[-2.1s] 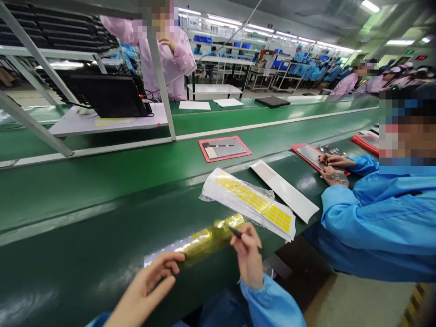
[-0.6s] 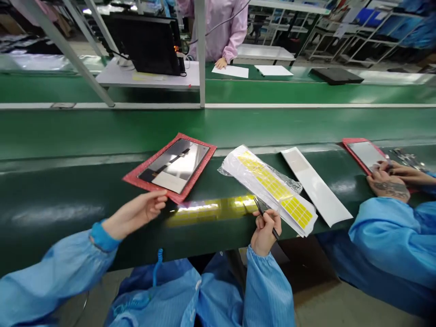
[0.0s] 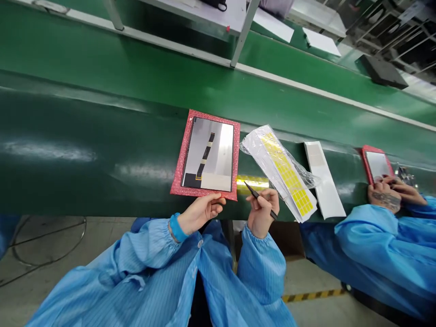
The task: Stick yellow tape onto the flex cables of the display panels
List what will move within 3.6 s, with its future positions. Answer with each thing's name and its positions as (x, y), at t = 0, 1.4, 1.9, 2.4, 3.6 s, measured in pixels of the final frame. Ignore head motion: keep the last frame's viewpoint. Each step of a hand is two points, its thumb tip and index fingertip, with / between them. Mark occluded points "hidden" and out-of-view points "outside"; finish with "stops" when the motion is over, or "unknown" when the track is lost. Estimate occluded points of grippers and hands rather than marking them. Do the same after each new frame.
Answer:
black tweezers: (260, 201) (218, 191) (218, 192) (219, 193) (265, 192)
small yellow tape piece: (240, 180) (197, 179) stops
left hand: (220, 196)/(222, 200) (183, 193)/(190, 187) (192, 193)/(196, 178) (189, 193)/(196, 178) (189, 190)/(193, 182)
right hand: (258, 197)/(262, 196) (213, 188)/(214, 188) (213, 188)/(213, 188) (213, 188)/(212, 188) (264, 188)/(265, 189)

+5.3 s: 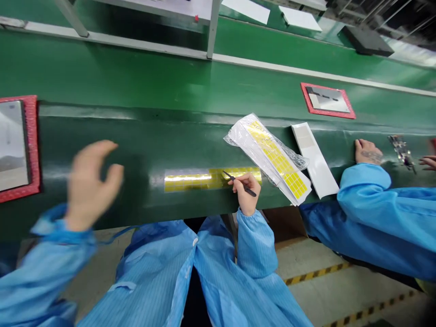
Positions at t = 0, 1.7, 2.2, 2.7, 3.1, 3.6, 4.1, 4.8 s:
black tweezers: (239, 183) (259, 178) (258, 178) (269, 194) (277, 205) (279, 206) (279, 203) (278, 194)
display panel on red bubble wrap: (328, 101) (328, 101) (328, 101) (328, 101) (328, 101) (309, 89) (256, 83) (190, 142)
right hand: (235, 180)/(238, 181) (258, 173)/(260, 177) (256, 174)/(259, 177) unknown

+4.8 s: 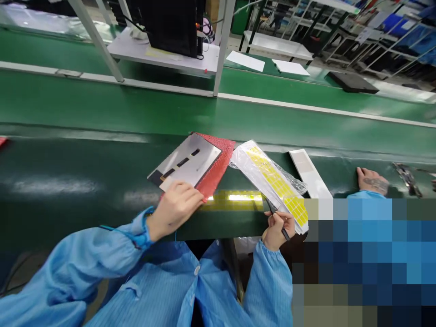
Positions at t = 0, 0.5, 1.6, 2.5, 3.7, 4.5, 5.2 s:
black tweezers: (277, 219) (250, 211) (238, 205) (244, 203) (215, 218) stops
display panel on red bubble wrap: (191, 165) (191, 181) (201, 182) (206, 179) (204, 173) stops
small yellow tape piece: hidden (228, 194) (218, 193) (230, 191) (195, 204) stops
left hand: (204, 197)/(203, 199) (164, 193)/(162, 185) (185, 200)/(176, 187) (189, 187)/(186, 178) (182, 217)/(188, 210) (183, 217)/(191, 205) (186, 216)/(198, 203)
right hand: (274, 213)/(277, 215) (247, 207)/(251, 209) (236, 202)/(238, 204) (246, 205)/(248, 206) (211, 215)/(211, 216) stops

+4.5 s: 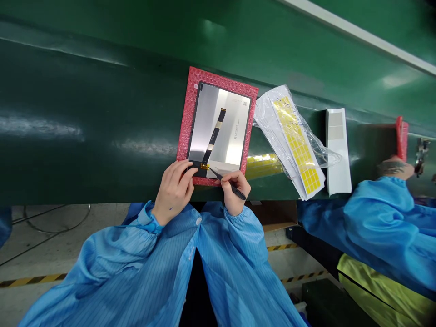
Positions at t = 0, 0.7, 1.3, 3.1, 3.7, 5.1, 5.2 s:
black tweezers: (228, 184) (228, 185) (273, 182) (273, 184) (256, 186) (243, 183) (249, 183)
display panel on red bubble wrap: (217, 128) (217, 128) (220, 131) outside hidden hidden hidden
clear strip of yellow tape: (263, 165) (263, 165) (263, 165) (263, 165) (204, 171) stops
left hand: (189, 179)/(199, 168) (192, 178)/(207, 165) (189, 179)/(203, 170) (120, 145)/(122, 113) (193, 191)/(203, 179) (217, 196)/(224, 177) (216, 195)/(224, 177)
right hand: (223, 180)/(222, 182) (226, 180)/(226, 182) (271, 177)/(274, 179) (270, 178)/(272, 179) (251, 180)/(254, 182) (236, 176)/(239, 177) (242, 177)/(246, 178)

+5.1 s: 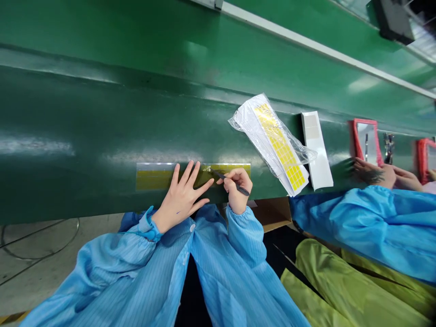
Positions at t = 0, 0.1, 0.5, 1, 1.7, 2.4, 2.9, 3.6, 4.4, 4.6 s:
black tweezers: (232, 183) (237, 183) (253, 177) (264, 163) (267, 169) stops
small yellow tape piece: (208, 170) (214, 169) (228, 157) (251, 151) stops
left hand: (209, 198)/(214, 180) (208, 198)/(214, 180) (220, 204)/(227, 184) (220, 205)/(226, 195) (217, 201)/(224, 200) (216, 199)/(225, 201) stops
right hand: (225, 177)/(228, 178) (230, 178)/(234, 179) (253, 173)/(257, 174) (268, 166)/(269, 166) stops

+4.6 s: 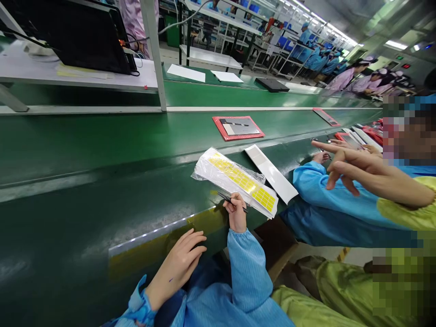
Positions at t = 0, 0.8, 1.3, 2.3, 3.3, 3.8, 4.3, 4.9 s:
black tweezers: (232, 203) (232, 203) (230, 199) (235, 205) (231, 202) (231, 201) (220, 207) (183, 220)
display panel on red bubble wrap: (238, 127) (238, 127) (238, 127) (238, 127) (191, 135) (144, 187) (157, 194) (161, 188)
small yellow tape piece: (214, 193) (213, 193) (212, 191) hidden (212, 193) (213, 192) (200, 198) (159, 216)
left hand: (198, 253)/(206, 252) (198, 252)/(207, 251) (182, 326)/outside (212, 209)/(214, 223) (165, 137)/(162, 140) (149, 220)/(139, 231) (155, 245)/(162, 241) (158, 244)/(152, 223)
right hand: (231, 199)/(232, 199) (230, 198)/(231, 198) (229, 198)/(231, 197) (229, 198)/(231, 199) (229, 199)/(231, 199) (228, 199)/(231, 197) (218, 206)/(221, 205) (179, 217)/(179, 219)

